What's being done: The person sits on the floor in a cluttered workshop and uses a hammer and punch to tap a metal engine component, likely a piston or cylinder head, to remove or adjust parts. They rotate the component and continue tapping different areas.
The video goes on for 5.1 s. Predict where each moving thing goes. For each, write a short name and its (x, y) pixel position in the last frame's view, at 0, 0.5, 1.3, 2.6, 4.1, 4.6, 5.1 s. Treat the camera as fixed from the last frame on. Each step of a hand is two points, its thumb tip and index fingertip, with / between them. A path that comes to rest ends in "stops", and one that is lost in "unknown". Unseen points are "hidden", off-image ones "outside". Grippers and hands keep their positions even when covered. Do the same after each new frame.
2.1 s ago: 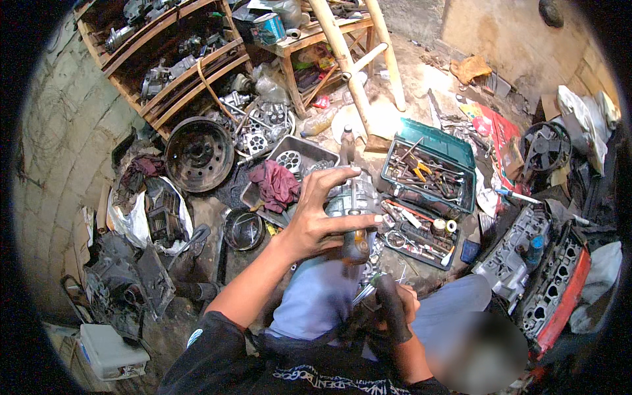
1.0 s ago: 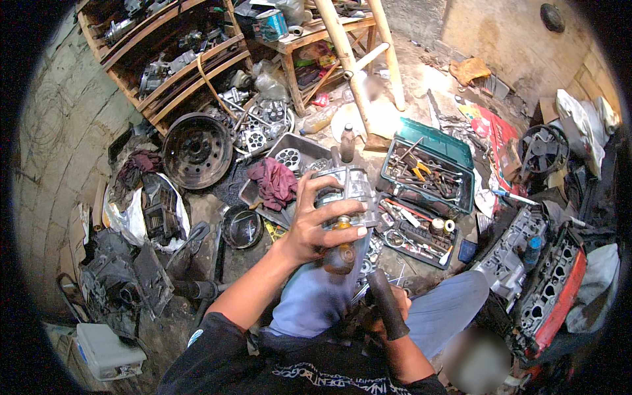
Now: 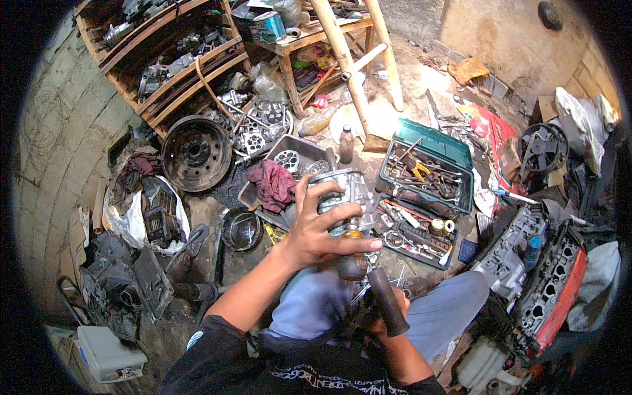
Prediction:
silver metal compressor housing: (345, 198) (342, 197) (338, 191) (328, 187) (329, 184) stops
amber-handled screwdriver: (352, 252) (350, 248) (355, 232) (339, 229) (345, 215) (338, 215) (341, 219)
dark steel hammer: (388, 301) (389, 302) (383, 331) (370, 284) (370, 268) (381, 298) (390, 337)
left hand: (355, 246)/(376, 245) (348, 236)/(373, 227) (343, 221)/(366, 201) (339, 251)/(356, 197) (335, 227)/(349, 191) (332, 221)/(346, 188) (334, 222)/(345, 194)
right hand: (355, 300)/(371, 290) (356, 302)/(372, 288) (355, 298)/(369, 291) (344, 286)/(361, 275) (355, 278)/(366, 269) (352, 289)/(361, 286) (360, 295)/(369, 286)

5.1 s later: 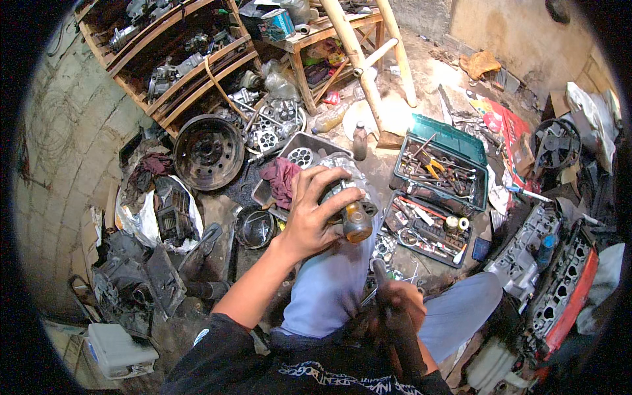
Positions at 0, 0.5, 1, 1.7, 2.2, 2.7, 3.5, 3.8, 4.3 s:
amber-handled screwdriver: (354, 219) (349, 206) (343, 212) (345, 206) (352, 226) (349, 225) (352, 222) (354, 219) (341, 203)
dark steel hammer: (402, 338) (380, 261) (403, 316) (415, 287) (389, 285) (391, 302) (381, 282) (376, 273) (382, 264)
left hand: (348, 221)/(359, 194) (348, 216)/(353, 184) (346, 215)/(351, 185) (350, 214)/(351, 182) (355, 233)/(362, 205) (341, 221)/(358, 201) (340, 213)/(360, 193) (340, 208)/(355, 184) (334, 205)/(349, 180)
right hand: (373, 296)/(383, 286) (365, 281)/(380, 270) (376, 298)/(382, 290) (377, 280)/(396, 266) (372, 287)/(384, 275) (367, 288)/(381, 279) (362, 284)/(376, 272) (362, 279)/(377, 264) (369, 275)/(381, 264)

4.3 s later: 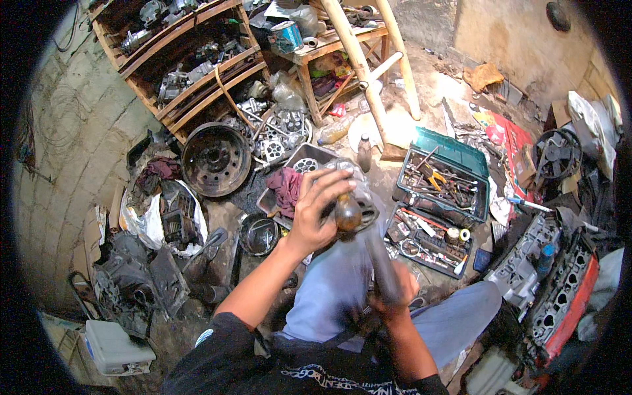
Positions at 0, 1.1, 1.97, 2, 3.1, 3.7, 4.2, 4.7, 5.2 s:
silver metal compressor housing: (349, 193) (350, 193) (354, 193) (354, 194) (350, 198) (364, 218) (371, 229) (380, 228) (387, 226)
amber-handled screwdriver: (347, 210) (353, 224) (356, 213) (358, 213) (339, 229) (360, 265) (350, 274) (301, 238) (357, 281)
dark steel hammer: (384, 270) (388, 298) (395, 316) (395, 324) (409, 304) (438, 256) (437, 259) (443, 253) (452, 248)
left hand: (340, 212)/(355, 189) (350, 221)/(361, 198) (362, 215)/(364, 186) (362, 216)/(365, 187) (352, 225)/(346, 206) (376, 260)/(355, 217) (365, 277)/(341, 224) (320, 248)/(306, 217) (374, 273)/(367, 261)
right hand: (371, 280)/(383, 270) (362, 294)/(381, 281) (376, 294)/(388, 282) (376, 298)/(386, 286) (384, 291)/(396, 278) (392, 259)/(406, 243) (395, 246)/(407, 238) (409, 241)/(411, 233) (415, 244)/(425, 236)

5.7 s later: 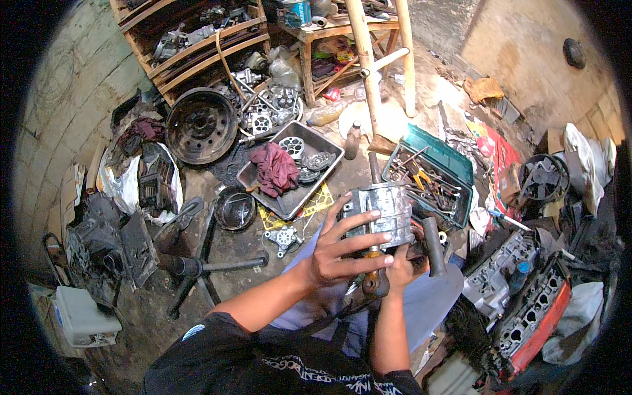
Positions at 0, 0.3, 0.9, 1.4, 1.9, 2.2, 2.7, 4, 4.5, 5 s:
silver metal compressor housing: (379, 216) (379, 213) (380, 208) (380, 209) (378, 209) (379, 203) (375, 190) (360, 180) stops
amber-handled screwdriver: (374, 270) (380, 260) (374, 250) (368, 250) (375, 252) (380, 242) (380, 229) (376, 217) (378, 218) (383, 216)
dark steel hammer: (433, 247) (433, 244) (431, 243) (431, 242) (426, 243) (427, 239) (422, 276) (395, 278) stops
left hand: (374, 262)/(390, 260) (375, 250)/(389, 245) (371, 241)/(382, 226) (378, 247)/(387, 217) (377, 239)/(380, 220) (372, 235)/(384, 213) (374, 222)/(379, 196) (361, 217)/(381, 185) (357, 221)/(385, 191) (366, 237)/(382, 197)
right hand: (398, 239)/(405, 231) (397, 236)/(407, 228) (395, 237)/(404, 228) (390, 241)/(405, 226) (389, 235)/(398, 226) (395, 232)/(406, 222) (390, 275)/(397, 248) (379, 266)/(376, 259) (374, 266)/(374, 269) (373, 265)/(373, 266)

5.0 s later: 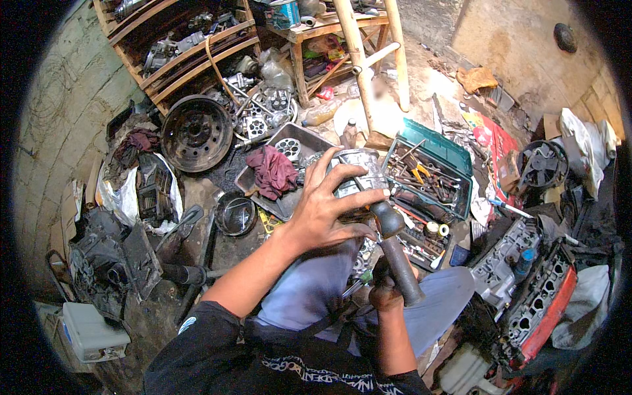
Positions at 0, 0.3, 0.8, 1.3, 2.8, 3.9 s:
amber-handled screwdriver: (383, 213) (380, 212) (374, 219) (373, 221) (361, 216) (345, 203)
dark steel hammer: (401, 271) (400, 267) (400, 271) (401, 272) (398, 322) (383, 294)
left hand: (368, 235)/(381, 193) (365, 223)/(379, 194) (356, 218)/(372, 199) (359, 217)/(378, 202) (353, 206)/(370, 189) (360, 203)/(363, 172)
right hand: (377, 262)/(377, 263) (375, 264)/(376, 261) (381, 279)/(381, 259) (380, 274)/(379, 267) (376, 281)/(377, 276) (362, 275)/(371, 268)

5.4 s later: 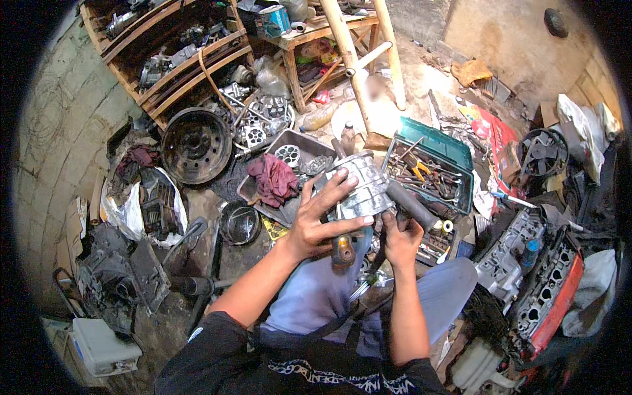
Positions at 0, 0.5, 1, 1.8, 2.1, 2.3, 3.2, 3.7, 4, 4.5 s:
silver metal compressor housing: (357, 189) (361, 215) (361, 218) (362, 212) (361, 213) (356, 211) (354, 203) (343, 202) (345, 206) (356, 218)
amber-handled screwdriver: (342, 245) (335, 275) (351, 274) (360, 264) (360, 262) (361, 259) (358, 252) (366, 258) (363, 263) (359, 260)
dark steel hammer: (411, 205) (416, 238) (420, 239) (420, 239) (421, 239) (427, 258) (385, 302) (397, 296) (400, 296) (402, 289)
left hand: (356, 237)/(368, 222) (363, 265)/(363, 255) (358, 255)/(357, 251) (371, 273)/(368, 241) (376, 267)/(370, 235) (376, 260)/(369, 229) (360, 242)/(365, 220) (354, 254)/(375, 243) (351, 259)/(372, 253) (358, 258)/(381, 261)
right hand: (385, 215)/(397, 205) (383, 240)/(394, 227) (384, 240)/(397, 230) (389, 234)/(400, 227) (392, 235)/(401, 230) (406, 262)/(401, 237) (360, 291)/(375, 279) (364, 286)/(373, 276) (372, 292)/(377, 269) (372, 294)/(376, 263)

